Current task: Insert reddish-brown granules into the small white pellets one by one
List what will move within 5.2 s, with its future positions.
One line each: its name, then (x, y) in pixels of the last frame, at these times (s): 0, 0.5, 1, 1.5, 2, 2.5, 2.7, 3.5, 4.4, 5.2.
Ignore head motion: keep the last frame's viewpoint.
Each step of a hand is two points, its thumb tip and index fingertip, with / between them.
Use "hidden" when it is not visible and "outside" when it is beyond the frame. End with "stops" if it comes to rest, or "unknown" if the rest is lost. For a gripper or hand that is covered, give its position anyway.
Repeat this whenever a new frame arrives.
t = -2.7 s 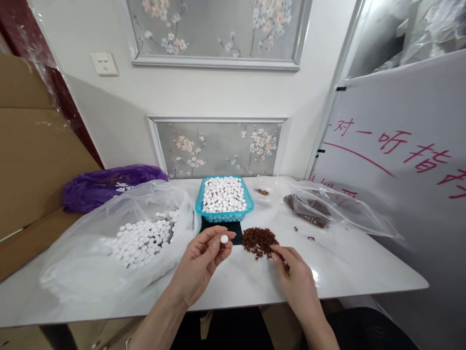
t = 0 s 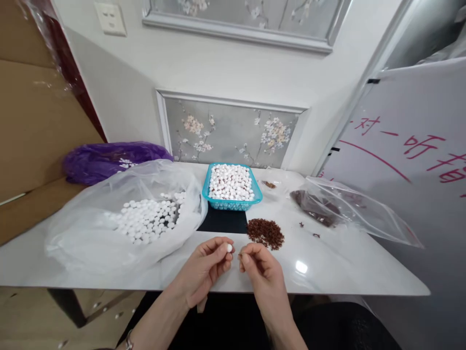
small white pellet: (229, 248) (228, 251) (227, 252) (229, 251) (232, 257) (236, 261) (237, 260) hidden hidden hidden
reddish-brown granule: (240, 256) (233, 252) (230, 252) (233, 254) (236, 257) (239, 260) hidden hidden hidden hidden
left hand: (230, 246)/(232, 245) (230, 248)/(229, 254) (228, 249)/(228, 255) (228, 247)/(233, 242) (234, 256)/(232, 240) (238, 262)/(236, 244) (239, 261)/(236, 243) (230, 189)/(230, 178) (137, 239)/(149, 240) (203, 234)/(206, 233)
right hand: (245, 255)/(243, 260) (240, 252)/(237, 261) (239, 252)/(235, 262) (236, 251)/(229, 247) (237, 260)/(224, 255) (239, 261)/(227, 263) (248, 261)/(237, 251) (265, 243)/(260, 243) (263, 244)/(259, 244) (256, 250)/(254, 250)

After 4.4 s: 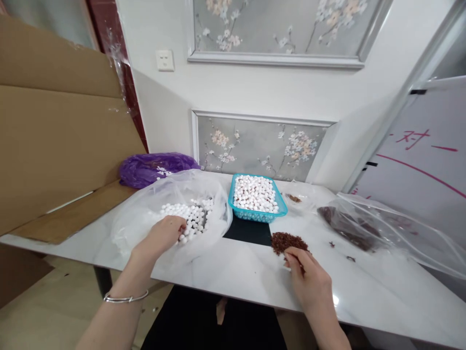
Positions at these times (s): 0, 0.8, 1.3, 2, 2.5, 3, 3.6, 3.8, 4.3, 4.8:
small white pellet: hidden (238, 239) (254, 255) (255, 258) (256, 261) (256, 261) (258, 260) (261, 267) (264, 269) (263, 198)
reddish-brown granule: hidden (280, 257) (262, 260) (261, 262) (261, 263) hidden hidden hidden hidden hidden
left hand: (175, 234)/(183, 237) (236, 235)/(237, 235) (254, 251)/(257, 255) (255, 253)/(256, 260) (256, 254)/(257, 264) (257, 256)/(256, 265) (257, 254)/(256, 249) (262, 260)/(257, 252) (266, 267)/(260, 257) (268, 200)/(267, 195)
right hand: (289, 255)/(285, 254) (284, 259)/(281, 259) (266, 261)/(262, 266) (270, 260)/(267, 272) (271, 261)/(267, 271) (268, 261)/(265, 272) (267, 264)/(255, 256) (266, 268)/(254, 263) (265, 271)/(255, 268) (271, 269)/(266, 257)

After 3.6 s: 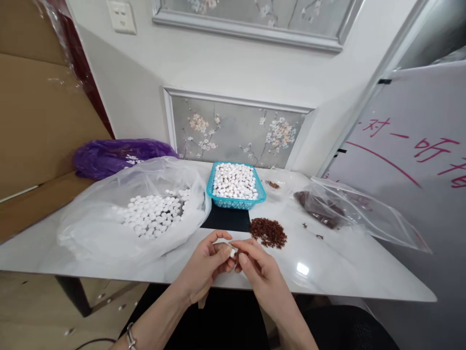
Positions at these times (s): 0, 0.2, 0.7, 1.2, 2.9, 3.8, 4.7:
small white pellet: (233, 253) (236, 259) (239, 261) (240, 188) hidden hidden hidden
left hand: (232, 246)/(232, 241) (237, 252)/(233, 244) (240, 259)/(236, 249) (244, 190)/(244, 185) unknown
right hand: (242, 256)/(230, 249) (240, 260)/(228, 256) (239, 262)/(229, 261) (246, 259)/(242, 247) (274, 245)/(265, 240) (271, 242)/(266, 241) (248, 259)/(245, 268)

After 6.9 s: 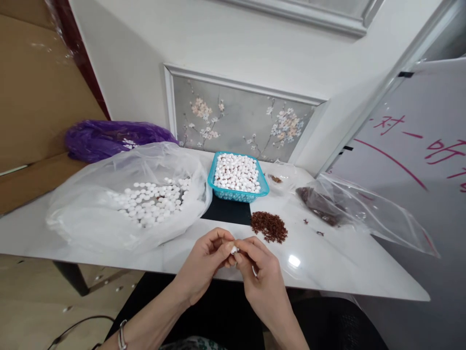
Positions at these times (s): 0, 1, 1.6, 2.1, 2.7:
left hand: (235, 241)/(235, 244) (237, 246)/(235, 248) (239, 248)/(238, 253) (232, 237)/(235, 239) (147, 215)/(158, 210)
right hand: (238, 253)/(226, 247) (240, 252)/(227, 248) (241, 256)/(231, 259) (236, 248)/(226, 245) (260, 189)/(253, 188)

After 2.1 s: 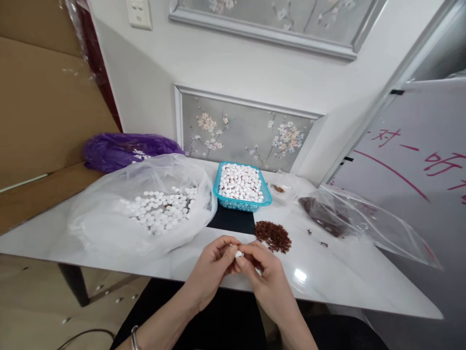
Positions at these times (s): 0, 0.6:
left hand: (239, 245)/(242, 247) (159, 222)/(169, 217)
right hand: (243, 256)/(233, 252) (265, 199)/(258, 197)

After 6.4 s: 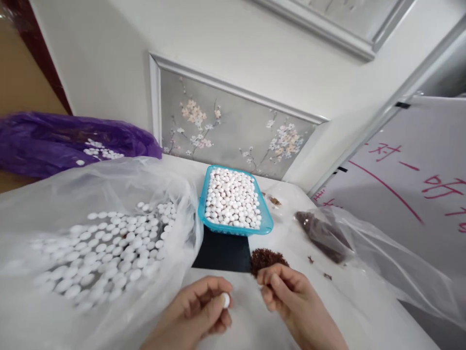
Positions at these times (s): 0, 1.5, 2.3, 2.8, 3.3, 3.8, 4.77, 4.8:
small white pellet: (225, 300) (224, 314) (218, 308) (223, 317) stops
left hand: (232, 295)/(233, 293) (225, 316)/(229, 303) (215, 309)/(220, 298) (225, 332)/(227, 307) (224, 323)/(223, 310) (223, 322)/(226, 308) (226, 323)/(228, 307) (227, 324)/(229, 309)
right hand: (268, 272)/(263, 285) (266, 326)/(262, 311) (234, 325)/(231, 323) (236, 317)/(230, 314) (236, 318)/(234, 328) (239, 319)/(235, 330) stops

